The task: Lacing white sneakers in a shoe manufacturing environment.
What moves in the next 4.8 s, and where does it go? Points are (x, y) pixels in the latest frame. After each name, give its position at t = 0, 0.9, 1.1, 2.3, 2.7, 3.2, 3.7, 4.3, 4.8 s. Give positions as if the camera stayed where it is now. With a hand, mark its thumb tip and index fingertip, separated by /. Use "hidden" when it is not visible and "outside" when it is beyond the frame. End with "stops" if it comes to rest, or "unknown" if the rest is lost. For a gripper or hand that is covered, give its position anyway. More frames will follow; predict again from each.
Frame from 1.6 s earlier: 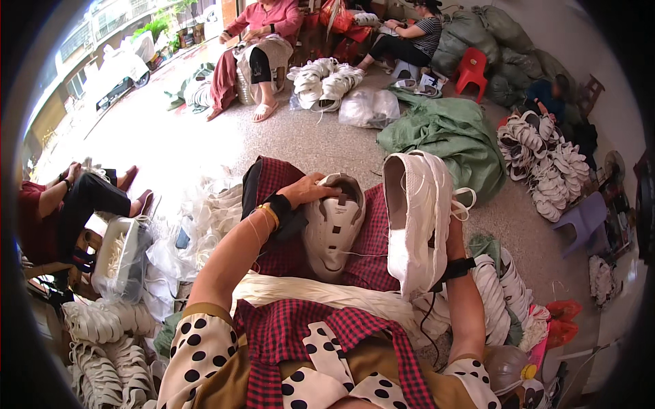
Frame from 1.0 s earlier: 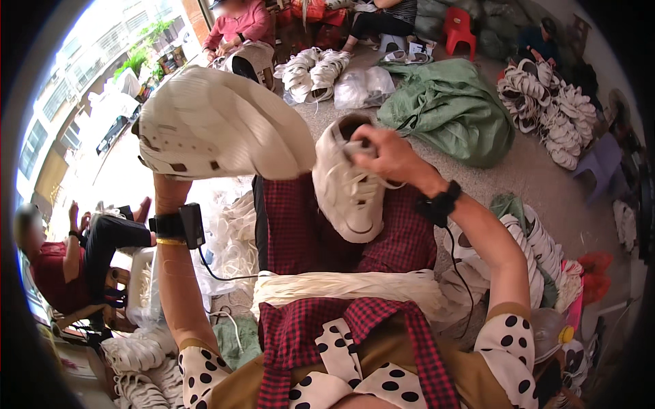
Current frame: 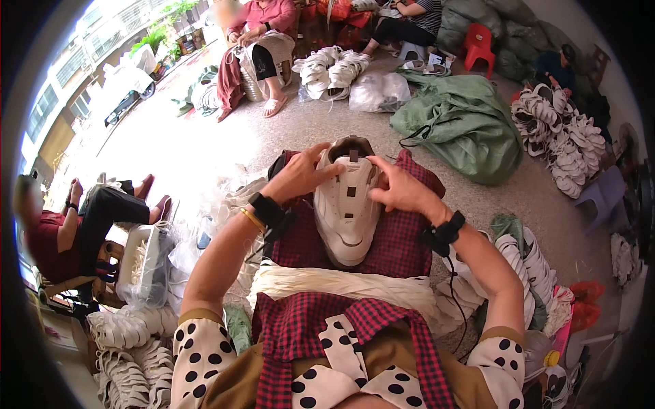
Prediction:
flat white shoelace: hidden hidden hidden hidden (371, 250) (381, 143) (354, 144) (381, 221) (398, 207)
left hand: (340, 167)/(329, 143) (356, 164)/(336, 155) (359, 163)/(338, 155) (320, 244)/(325, 239) (352, 237)/(348, 249) (197, 161)/(198, 182) (206, 124)/(224, 138) (353, 223)/(353, 228) (354, 247)/(348, 249)
right hand: (373, 194)/(370, 162) (364, 192)/(376, 169) (368, 187)/(380, 166) (352, 271)/(352, 270) (366, 231)/(359, 239) (555, 154)/(552, 162) (535, 196)/(536, 200) (397, 225)/(398, 230) (363, 244)/(354, 237)

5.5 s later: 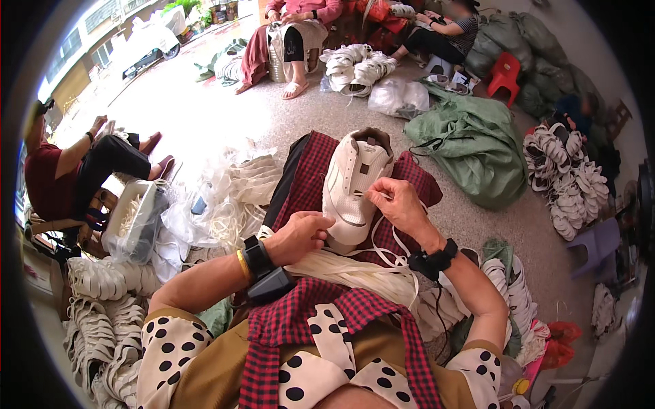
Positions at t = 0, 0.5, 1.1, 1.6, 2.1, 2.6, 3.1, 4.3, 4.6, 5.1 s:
flat white shoelace: (377, 233) (378, 232) (381, 235) (382, 235) (386, 237) (383, 235) (382, 241) (387, 241) stops
left hand: (329, 226)/(331, 222) (326, 217)/(324, 218) (344, 193)/(337, 185) (346, 196)/(341, 185) (348, 195)/(343, 185) (353, 202)/(358, 197) (349, 204)/(354, 200) (343, 203)/(345, 197) stops
right hand: (368, 192)/(371, 193) (368, 193)/(373, 198) (372, 198)/(378, 200) (371, 197)/(376, 200) (367, 197)/(371, 199) (380, 201)/(385, 204) (370, 203)/(376, 203) (374, 202)/(377, 197) stops

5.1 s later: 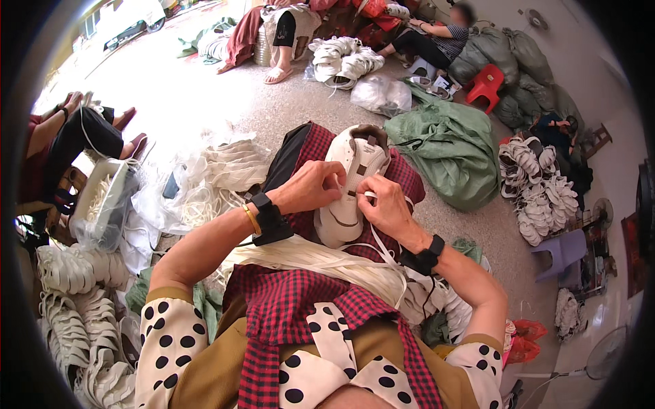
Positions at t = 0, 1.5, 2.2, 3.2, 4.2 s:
flat white shoelace: (377, 237) (359, 197) (358, 196) (347, 193) (346, 194)
left hand: (337, 193)/(338, 187) (304, 194)/(315, 187) (87, 145)/(89, 143) (330, 173)/(335, 172) (326, 187)/(328, 184)
right hand: (363, 196)/(364, 191) (411, 219)/(411, 216) (514, 272)/(513, 271) (371, 192)/(370, 189) (359, 197)/(359, 197)

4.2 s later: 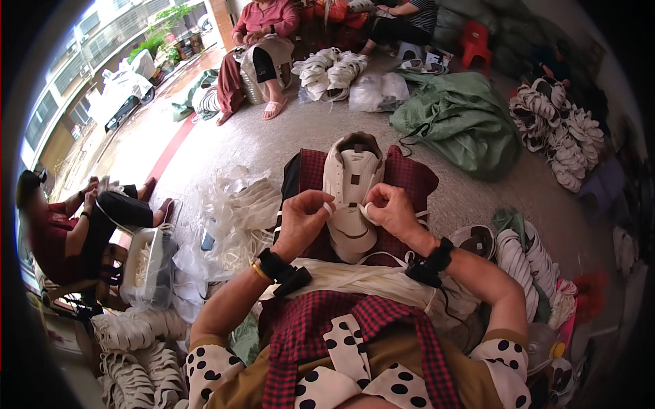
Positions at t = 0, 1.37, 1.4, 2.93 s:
flat white shoelace: (352, 207) (333, 210) (336, 209) (384, 221)
left hand: (330, 206)/(333, 203) (337, 197)/(345, 196) (339, 196)/(347, 195) (370, 200)/(369, 199)
right hand: (367, 205)/(368, 206) (379, 204)/(374, 197) (380, 203)/(374, 196) (375, 154)/(372, 161)

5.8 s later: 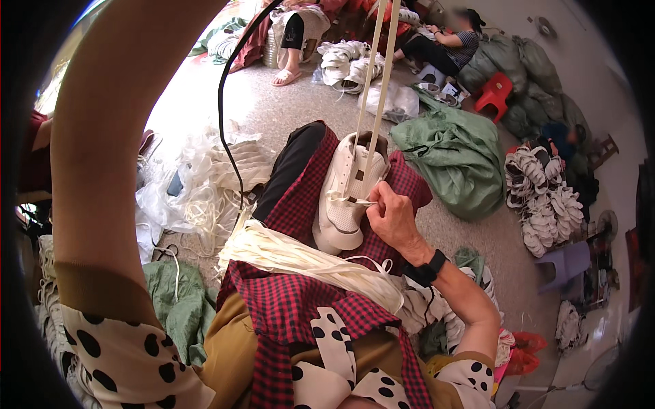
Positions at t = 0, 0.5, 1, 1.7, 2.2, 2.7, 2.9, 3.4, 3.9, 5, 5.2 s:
flat white shoelace: (351, 200) (352, 198) (356, 197) (351, 199) (355, 192) (349, 201) (351, 199) (347, 201) (363, 175) (376, 172) (375, 179)
right hand: (376, 205)/(377, 198) (392, 171)/(390, 159) (376, 146)/(372, 159) (368, 147)/(368, 162) (363, 150)/(359, 154) (356, 149)/(353, 162) (359, 147)/(355, 161) (351, 154)/(347, 165) (379, 84)/(379, 91) (458, 92)/(446, 115) (456, 92)/(447, 120)

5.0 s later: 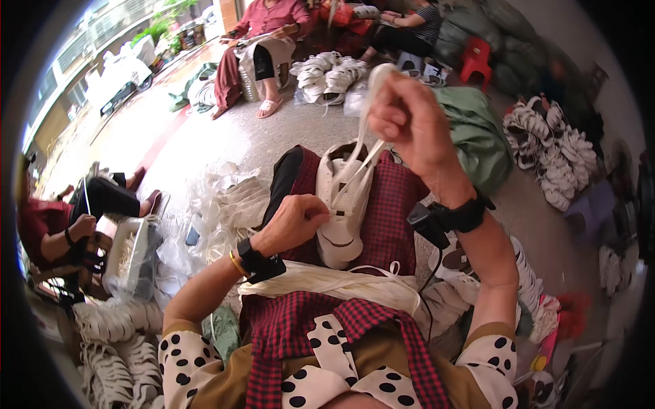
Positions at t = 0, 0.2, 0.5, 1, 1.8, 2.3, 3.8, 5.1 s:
flat white shoelace: (348, 184) (349, 191) (351, 196) (355, 185) (341, 205) (343, 204) (341, 212) (338, 210)
left hand: (326, 216)/(324, 212) (330, 211)/(324, 212) (324, 213)/(321, 211) (340, 194)/(336, 186) (198, 157)/(208, 159) (322, 204)/(323, 192) (233, 153)/(239, 140) (315, 202)/(320, 197)
right hand: (391, 76)/(386, 107) (381, 80)/(382, 114) (432, 79)/(426, 103) (395, 36)/(391, 82) (481, 170)/(475, 177) (369, 205)/(368, 193) (394, 193)/(395, 191) (360, 204)/(364, 199)

